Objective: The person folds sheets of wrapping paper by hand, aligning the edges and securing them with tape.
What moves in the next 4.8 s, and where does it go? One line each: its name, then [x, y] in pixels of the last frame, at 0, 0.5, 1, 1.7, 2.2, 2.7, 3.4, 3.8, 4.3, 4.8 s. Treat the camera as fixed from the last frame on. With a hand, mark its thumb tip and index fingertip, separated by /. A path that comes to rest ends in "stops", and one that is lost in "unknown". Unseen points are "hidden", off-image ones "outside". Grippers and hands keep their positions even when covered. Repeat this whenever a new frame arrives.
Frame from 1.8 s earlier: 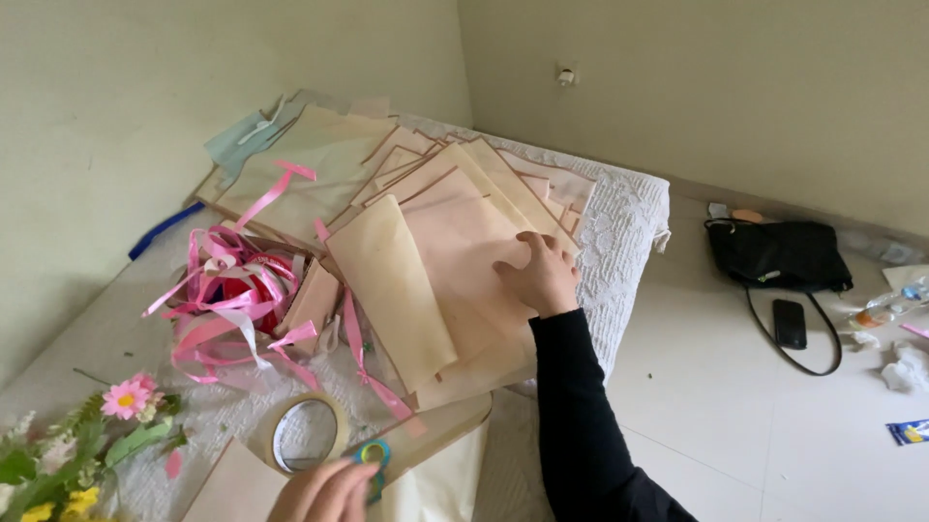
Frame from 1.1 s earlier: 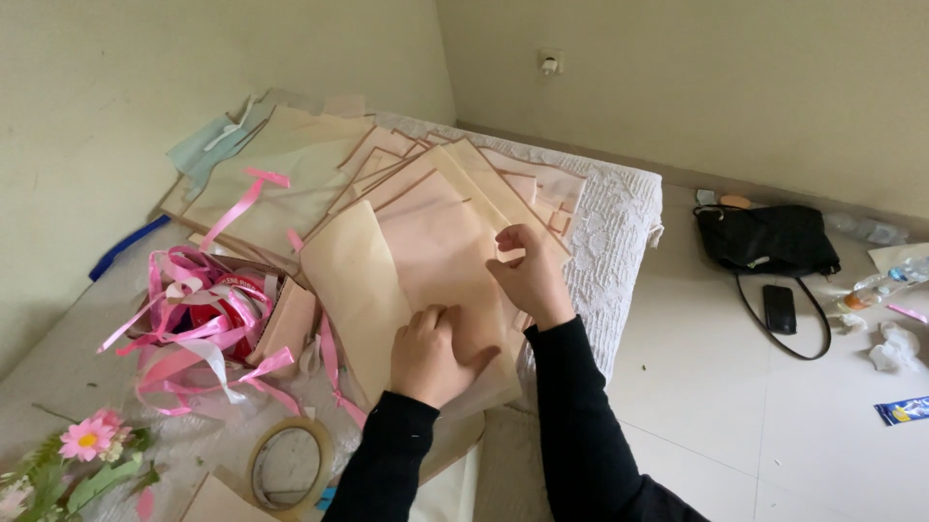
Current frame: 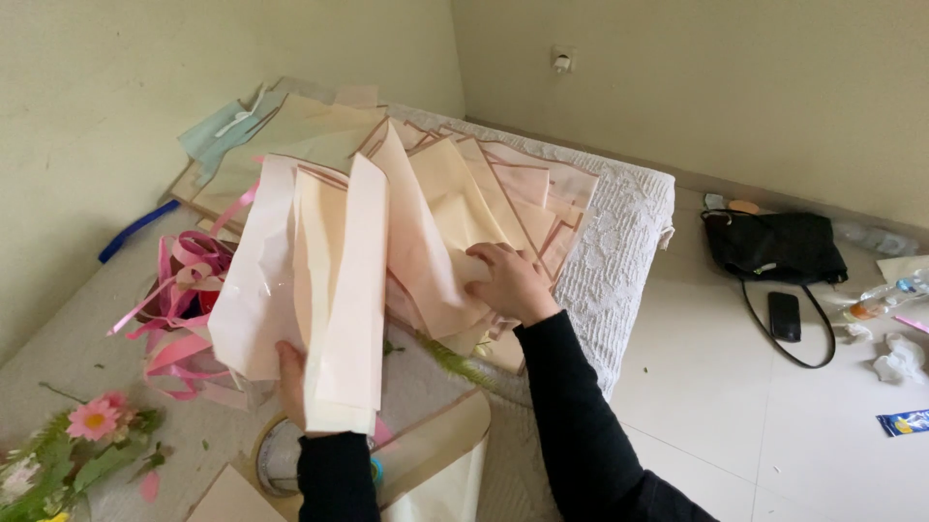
pale pink wrapping paper sheet: [269, 276] [372, 282] [292, 268] [198, 295] [348, 255] [421, 240] [425, 248] [470, 265] [544, 238] [491, 299]
cream folded wrapping paper sheet: hidden hidden hidden hidden [300, 215] [355, 269] [350, 255] [383, 260] [388, 259] [362, 262]
peach wrapping paper sheet: [348, 283] [406, 277] [385, 262] [408, 304] [398, 398] stops
left hand: [304, 340]/[307, 323] [353, 330]/[367, 316] [291, 332]/[292, 329] [165, 414]/[170, 347] [366, 350]/[338, 316] [464, 350]/[432, 312] [396, 339]/[398, 329] [352, 347]/[358, 346] [353, 346]/[357, 342] [353, 362]/[336, 346]
right hand: [467, 288]/[468, 253] [412, 329]/[414, 250] [473, 285]/[461, 235] [490, 284]/[461, 248] [457, 253]/[449, 236] [431, 290]/[429, 230] [447, 281]/[438, 233] [519, 254]/[528, 233] [577, 241]/[563, 219] [533, 267]/[526, 259]

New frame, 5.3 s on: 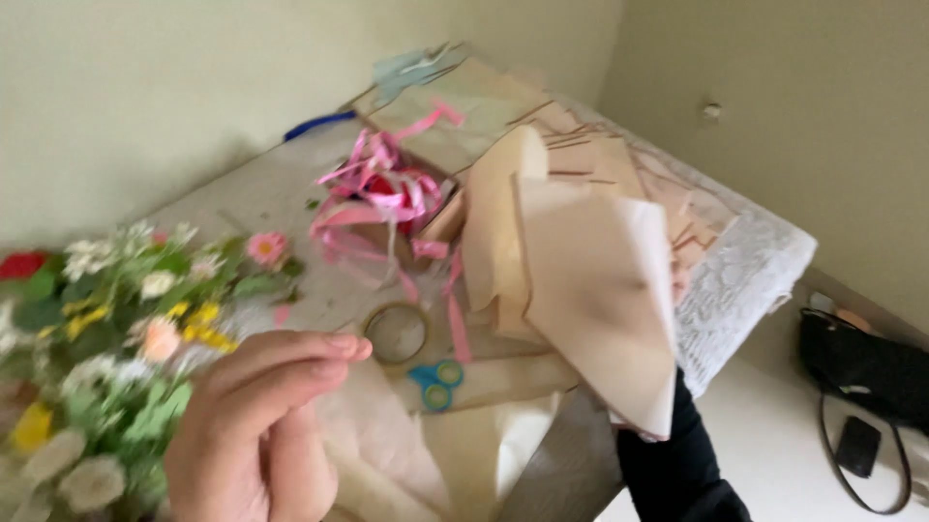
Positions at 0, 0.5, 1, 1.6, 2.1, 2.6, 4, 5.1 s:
pale pink wrapping paper sheet: [602, 290] [272, 474] [291, 520] [283, 497] [289, 489] [299, 494] [299, 484] [302, 478]
left hand: [294, 387]/[330, 371] outside outside outside outside outside outside outside
right hand: [624, 289]/[609, 284] outside outside outside outside [346, 467]/[341, 462] [337, 497]/[329, 500] outside

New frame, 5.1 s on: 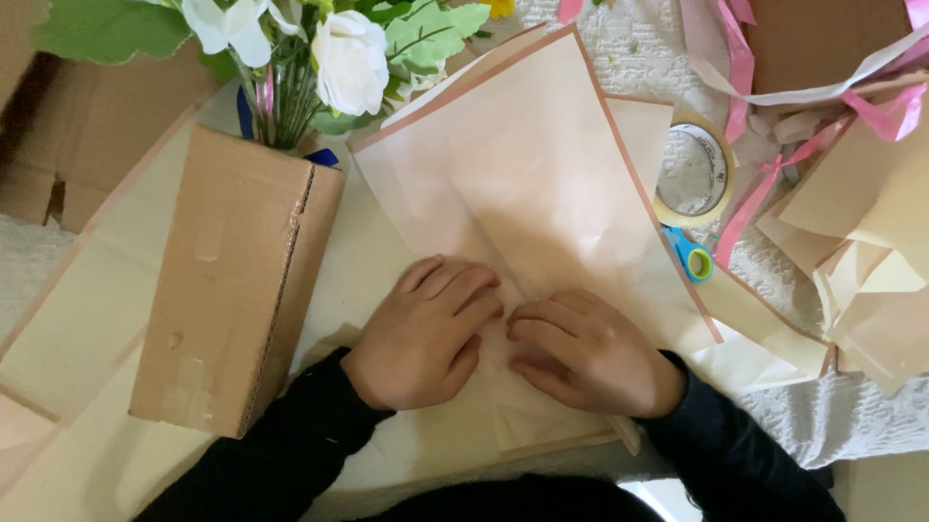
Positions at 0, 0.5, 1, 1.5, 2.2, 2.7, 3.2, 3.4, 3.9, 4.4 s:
pale pink wrapping paper sheet: [525, 239] [532, 233] [536, 227] [539, 228] [542, 228] [522, 239] [541, 249] [546, 251] [545, 257] [557, 241]
blue scissors: [691, 255] [691, 255] [691, 255] [691, 255] [691, 255] [691, 255] [691, 255] [691, 255] [708, 247] [704, 263]
left hand: [478, 336]/[506, 299] [471, 337]/[495, 315] [474, 330]/[498, 316] [480, 330]/[505, 319] [485, 328]/[516, 332] [472, 336]/[506, 326] [472, 333]/[494, 328] [480, 335]/[496, 333] [487, 338]/[507, 338] [641, 270]/[674, 222]
right hand: [511, 357]/[505, 333] [503, 380]/[505, 373] [495, 361]/[486, 362] [509, 368]/[503, 370] [525, 383]/[547, 385] [720, 365]/[671, 357] [883, 223]/[874, 237] [910, 219]/[879, 240] [676, 249]/[681, 225] [689, 252]/[688, 238]

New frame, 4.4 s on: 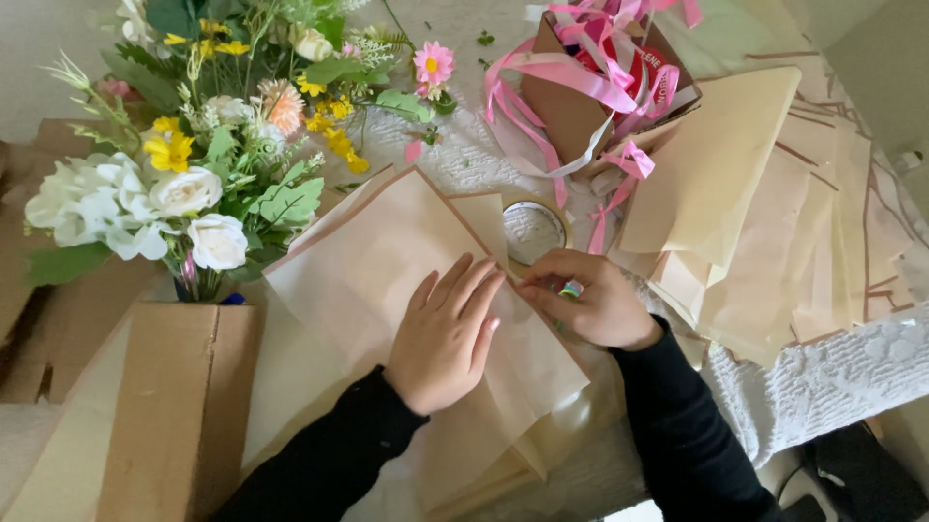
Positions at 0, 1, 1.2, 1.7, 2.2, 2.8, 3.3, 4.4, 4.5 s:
pale pink wrapping paper sheet: [421, 312] [426, 323] [411, 326] [411, 313] [411, 311] [371, 371] [387, 348] [469, 315] [463, 313]
left hand: [490, 317]/[501, 276] [500, 309]/[496, 302] [474, 281]/[469, 280] [476, 290]/[476, 293] [468, 288]/[473, 290] [384, 303]/[396, 305] [320, 293]/[341, 266] [423, 304]/[399, 277] [401, 306]/[380, 280]
right hand: [523, 294]/[518, 284] [531, 317]/[517, 321] [605, 334]/[601, 334] [617, 265]/[624, 271] [633, 227]/[639, 228] [614, 249]/[599, 215] [592, 246]/[573, 231] [450, 374]/[447, 349] [448, 375]/[449, 353]

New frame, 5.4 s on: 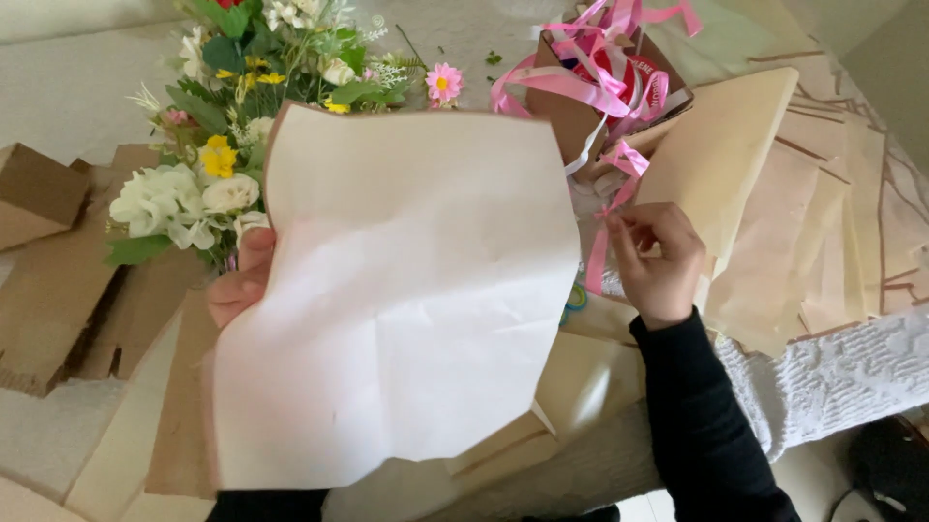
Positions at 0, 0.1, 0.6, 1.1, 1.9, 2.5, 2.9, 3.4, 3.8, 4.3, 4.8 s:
pale pink wrapping paper sheet: [406, 290] [428, 279] [441, 338] [418, 339] [405, 320] stops
left hand: [285, 302]/[289, 294] [285, 314]/[292, 306] [366, 364]/[354, 361] [373, 377]/[373, 354] [448, 416]/[428, 341] [451, 415]/[411, 332] [453, 421]/[415, 333] [445, 413]/[415, 340] [448, 413]/[415, 340] [457, 420]/[450, 369] [459, 430]/[447, 365]
right hand: [613, 214]/[622, 218] [611, 220]/[619, 218] [598, 227]/[599, 214] [477, 388]/[451, 335] [491, 427]/[465, 319] [421, 400]/[410, 322] [489, 376]/[486, 289] [414, 409]/[390, 347] [420, 413]/[403, 344] [404, 417]/[395, 355] [388, 408]/[391, 397]

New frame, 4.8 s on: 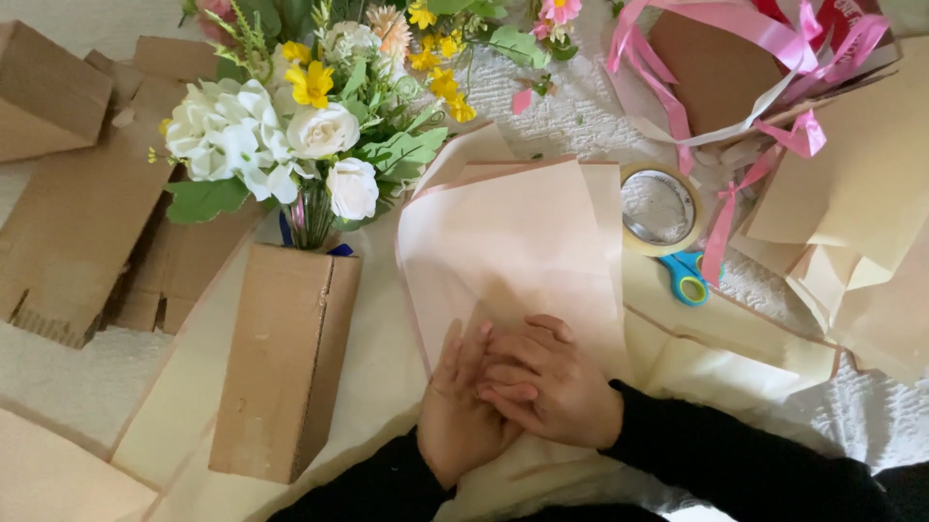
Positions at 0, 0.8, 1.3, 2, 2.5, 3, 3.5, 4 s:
left hand: [538, 411]/[534, 342] [537, 416]/[539, 365] [539, 412]/[542, 354] [540, 407]/[545, 357] [525, 409]/[528, 343] [496, 399]/[514, 341] [493, 383]/[473, 385] [484, 382]/[467, 381]
right hand: [484, 391]/[484, 379] [497, 377]/[479, 315] [503, 364]/[527, 348] [509, 374]/[502, 311] [512, 352]/[503, 274] [515, 344]/[505, 270] stops

